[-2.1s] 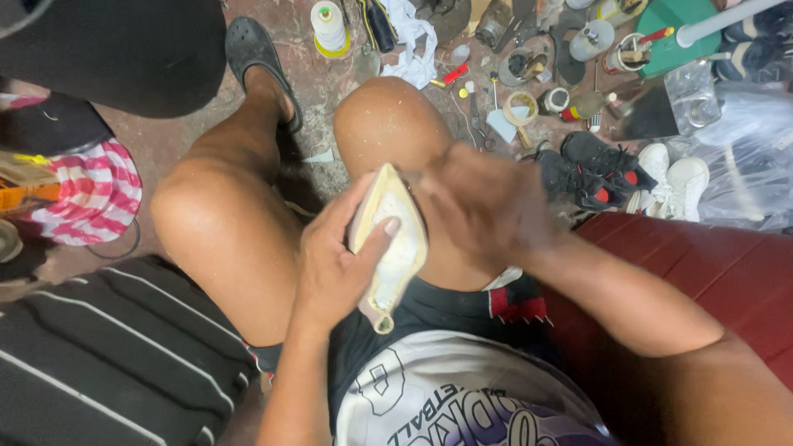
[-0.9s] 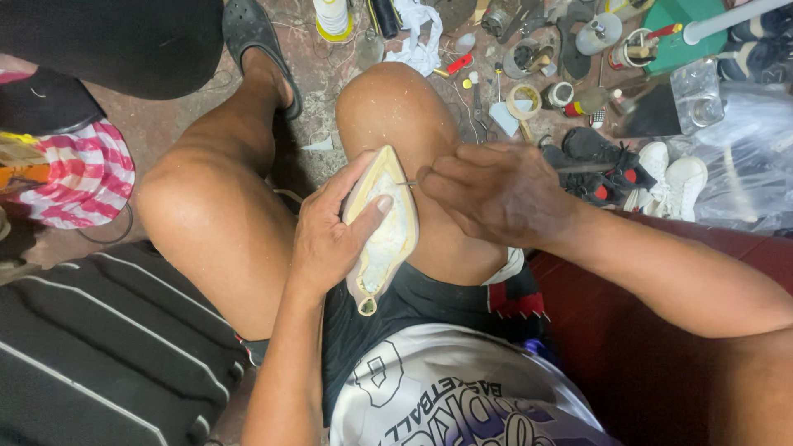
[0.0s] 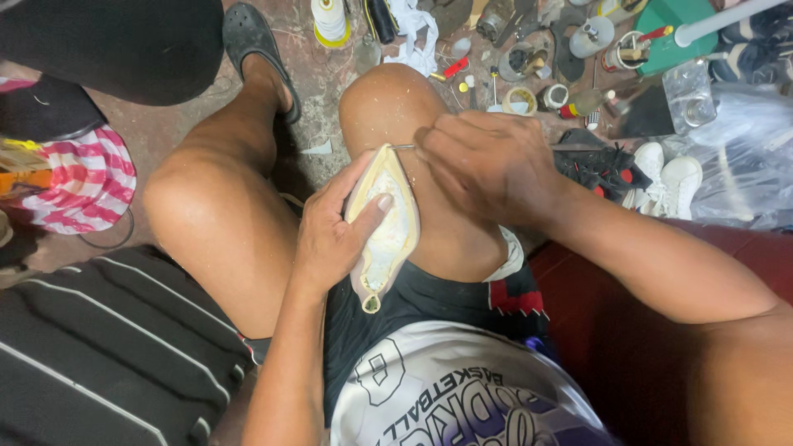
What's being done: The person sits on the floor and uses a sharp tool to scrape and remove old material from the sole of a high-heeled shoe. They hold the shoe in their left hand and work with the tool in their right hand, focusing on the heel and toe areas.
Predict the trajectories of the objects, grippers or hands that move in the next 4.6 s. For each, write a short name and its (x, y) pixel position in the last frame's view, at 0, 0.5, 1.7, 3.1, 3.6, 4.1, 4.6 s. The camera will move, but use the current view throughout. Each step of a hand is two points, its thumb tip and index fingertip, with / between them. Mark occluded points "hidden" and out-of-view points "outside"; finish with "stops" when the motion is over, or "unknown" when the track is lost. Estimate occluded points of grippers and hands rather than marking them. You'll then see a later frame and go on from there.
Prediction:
pale pink high-heeled shoe with stripped sole: (384, 225) (384, 226) (396, 229) (387, 224) (375, 199) stops
thin metal scraping blade: (502, 146) (496, 150) (498, 171) (507, 179) (503, 154) (509, 167) (490, 137)
left hand: (388, 204)/(374, 155) (387, 204)/(375, 158) (402, 206)/(384, 155) (386, 199)/(372, 149) (370, 160)/(357, 117) (372, 155)/(356, 114) (369, 154)/(359, 112)
right hand: (431, 165)/(428, 148) (421, 169)/(417, 152) (420, 174)/(425, 162) (432, 189)/(430, 175) (427, 166)/(428, 155) (428, 176)/(430, 167) (425, 146)/(431, 136)

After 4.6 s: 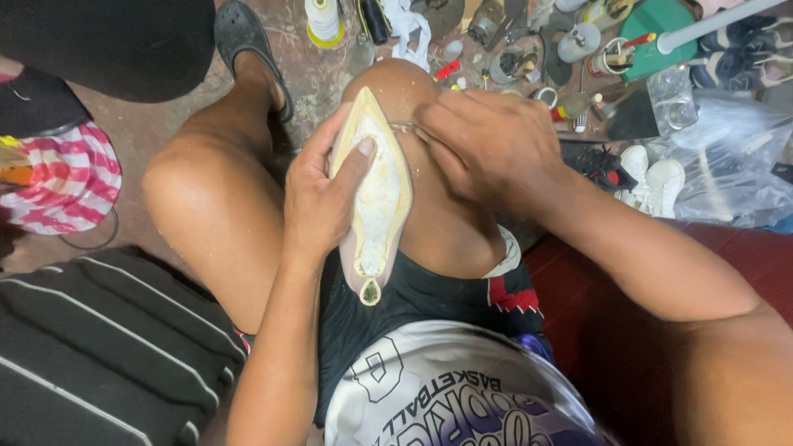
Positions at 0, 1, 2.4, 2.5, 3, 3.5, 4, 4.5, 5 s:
pale pink high-heeled shoe with stripped sole: (373, 193) (372, 187) (372, 172) (376, 166) (375, 170) (374, 173) stops
thin metal scraping blade: (489, 131) (506, 165) (509, 164) (505, 145) (511, 166) (503, 152) (499, 133) (493, 112) (504, 128)
left hand: (367, 148)/(356, 106) (367, 142)/(353, 102) (363, 119)/(352, 90) (367, 120)/(354, 90) (363, 117)/(352, 89) (363, 121)/(350, 92) (366, 118)/(350, 87) (368, 120)/(350, 87) (371, 125)/(354, 92)
right hand: (424, 140)/(431, 130) (435, 184)/(430, 173) (430, 171)/(431, 163) (429, 158)/(433, 149) (431, 174)/(438, 165) (431, 158)/(432, 151) (423, 142)/(428, 130) (410, 127)/(415, 114) (415, 138)/(423, 126)

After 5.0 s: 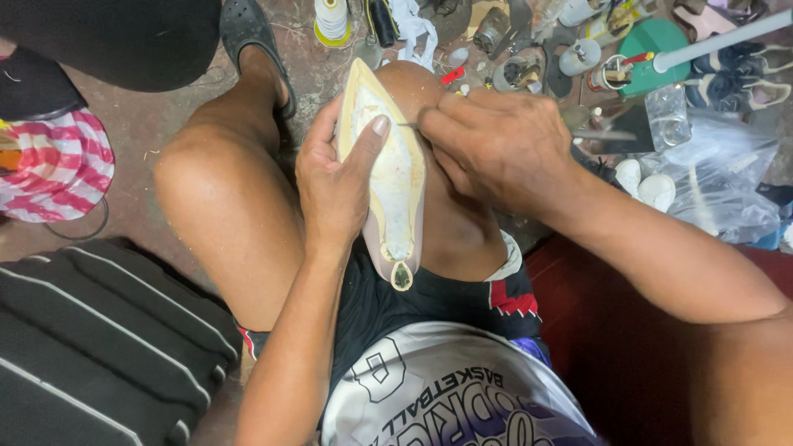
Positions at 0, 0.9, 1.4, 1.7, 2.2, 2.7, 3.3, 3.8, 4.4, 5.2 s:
pale pink high-heeled shoe with stripped sole: (387, 172) (380, 156) (378, 150) (376, 147) (374, 147) (373, 144) (370, 144) (362, 142) (342, 145) (245, 278)
thin metal scraping blade: (514, 130) (518, 163) (511, 156) (505, 162) (506, 183) (505, 171) (513, 194) (504, 202) (511, 199) (465, 201)
left hand: (380, 123)/(363, 91) (386, 130)/(342, 79) (380, 127)/(346, 78) (378, 127)/(345, 77) (376, 120)/(343, 72) (375, 119)/(349, 76) (367, 116)/(342, 69) (358, 105)/(333, 64) (326, 110)/(305, 65) (82, 300)/(199, 154)
right hand: (426, 137)/(434, 126) (442, 164)/(447, 158) (441, 163)/(445, 158) (440, 175)/(440, 165) (435, 186)/(436, 178) (447, 189)/(440, 176) (443, 222)/(432, 207) (440, 223)/(428, 207) (434, 208)/(433, 200) (409, 233)/(398, 173)

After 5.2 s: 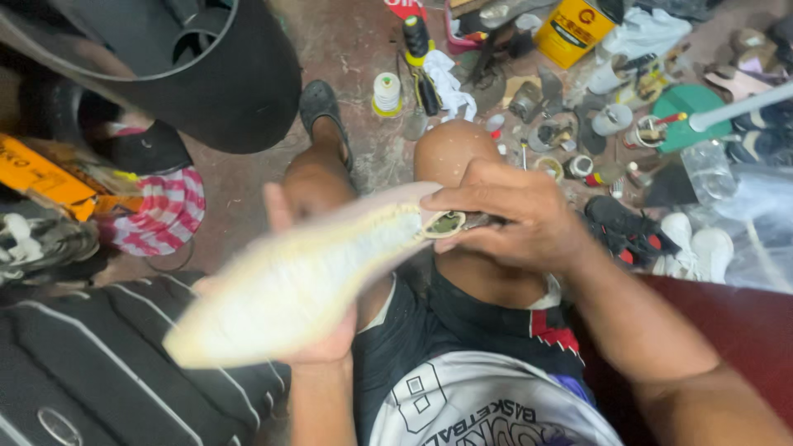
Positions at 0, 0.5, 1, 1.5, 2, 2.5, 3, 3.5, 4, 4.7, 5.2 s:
pale pink high-heeled shoe with stripped sole: (310, 275) (418, 268) (424, 270) (423, 267) (420, 267) (416, 261) (414, 260) (414, 260) (412, 260) (415, 268) (414, 274)
thin metal scraping blade: (483, 219) (477, 176) (482, 204) (465, 207) (466, 218) hidden hidden hidden hidden (460, 224) (458, 211)
left hand: (195, 284)/(283, 185) (378, 221)/(412, 211) (370, 214)/(410, 202) (372, 214)/(413, 210) (373, 218)/(412, 213) (373, 218)/(408, 212) (371, 218)/(403, 207) (372, 218)/(403, 205) (369, 215)/(404, 202) (368, 223)/(402, 211) (360, 220)/(403, 207)
right hand: (438, 246)/(430, 196) (463, 196)/(464, 161) (435, 206)/(442, 200) (425, 212)/(430, 206) (427, 219)/(436, 213) (432, 228)/(430, 219) (434, 237)/(428, 224) (436, 235)/(426, 222) (437, 248)/(428, 237) (437, 228)/(432, 215) (428, 209)/(422, 206)

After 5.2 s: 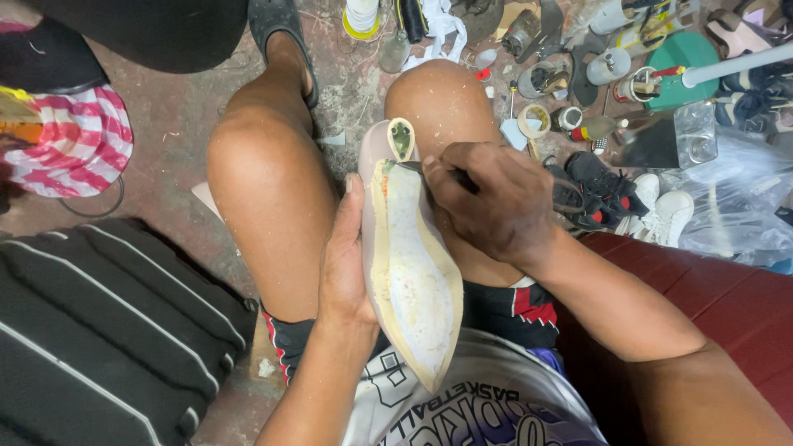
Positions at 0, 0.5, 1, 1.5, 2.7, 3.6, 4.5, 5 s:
thin metal scraping blade: (471, 182) (476, 175) (485, 175) (491, 176) (500, 177) (503, 166) (503, 168) (518, 162)
left hand: (347, 183)/(401, 169) (353, 181)/(403, 169) (349, 175)/(400, 165) (346, 175)/(394, 161) (346, 174)/(407, 161) (347, 171)/(399, 155) stops
right hand: (434, 176)/(428, 173) (435, 177)/(428, 165) (438, 170)/(443, 173) (440, 173)/(431, 166) (441, 183)/(435, 181) (443, 178)/(437, 169) (433, 164)/(427, 162) (445, 174)/(448, 166)

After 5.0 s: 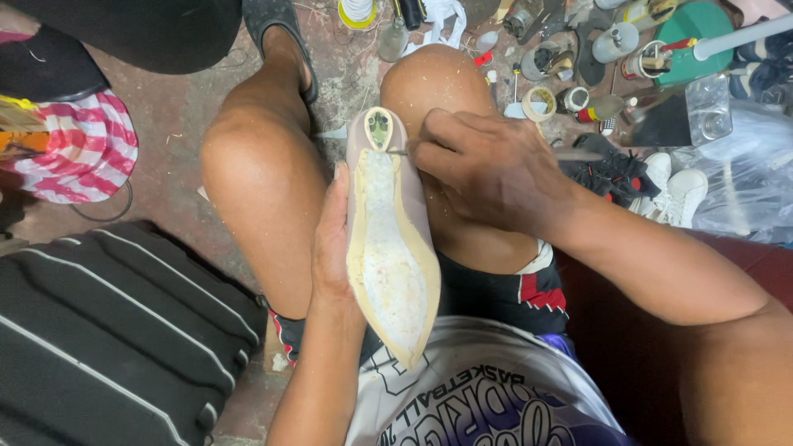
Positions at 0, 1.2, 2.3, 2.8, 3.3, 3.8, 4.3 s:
pale pink high-heeled shoe with stripped sole: (389, 238) (315, 134) (129, 189) (231, 154) (229, 116) stops
thin metal scraping blade: (502, 154) (484, 179) (466, 131) (427, 126) (461, 141) (464, 141) (459, 118)
detached black outsole with cream edges: hidden hidden (290, 196) (290, 196) (290, 196) (290, 196) (250, 175)
left hand: (336, 169)/(382, 151) (235, 101)/(265, 58) (144, 176)/(109, 170) (204, 128)/(212, 124) (188, 130)/(197, 133) (265, 183)/(265, 162) (236, 182)/(230, 178)
right hand: (430, 169)/(432, 161) (425, 190)/(419, 179) (461, 73)/(448, 99) (435, 84)/(425, 107) (475, 117)/(461, 132) (469, 123)/(462, 135) (471, 69)/(450, 102)

